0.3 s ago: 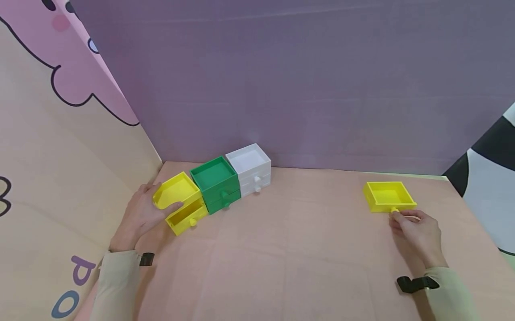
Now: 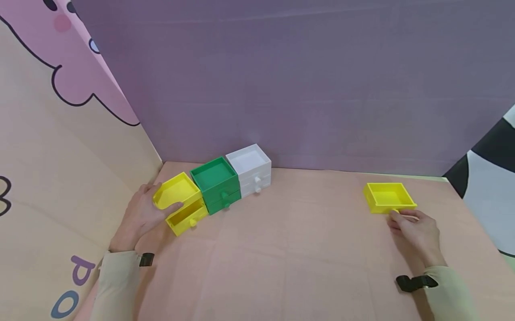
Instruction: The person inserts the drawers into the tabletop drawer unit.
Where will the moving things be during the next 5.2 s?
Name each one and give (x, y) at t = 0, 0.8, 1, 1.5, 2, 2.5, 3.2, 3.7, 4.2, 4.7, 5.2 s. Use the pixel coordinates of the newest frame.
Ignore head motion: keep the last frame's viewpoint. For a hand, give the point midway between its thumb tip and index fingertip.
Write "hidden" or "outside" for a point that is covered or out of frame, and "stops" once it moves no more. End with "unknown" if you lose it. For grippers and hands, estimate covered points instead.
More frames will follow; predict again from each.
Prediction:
yellow plastic drawer: (390, 198) (391, 198) (390, 198) (385, 201) (374, 202) (352, 207) (326, 215) (307, 219) (284, 220) (267, 223) (258, 226)
right hand: (402, 211) (400, 211) (401, 211) (395, 212) (382, 215) (363, 220) (339, 226) (322, 231) (301, 232) (286, 234) (277, 237)

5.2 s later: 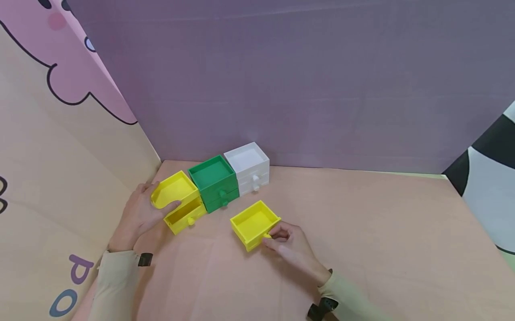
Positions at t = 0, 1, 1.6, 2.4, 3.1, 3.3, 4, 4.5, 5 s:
yellow plastic drawer: (255, 225) (217, 227) (200, 224) (193, 222) (190, 220) (190, 220) (190, 218) (188, 215) (187, 214)
right hand: (274, 235) (239, 238) (222, 234) (214, 233) (211, 232) (211, 233) (211, 228) stops

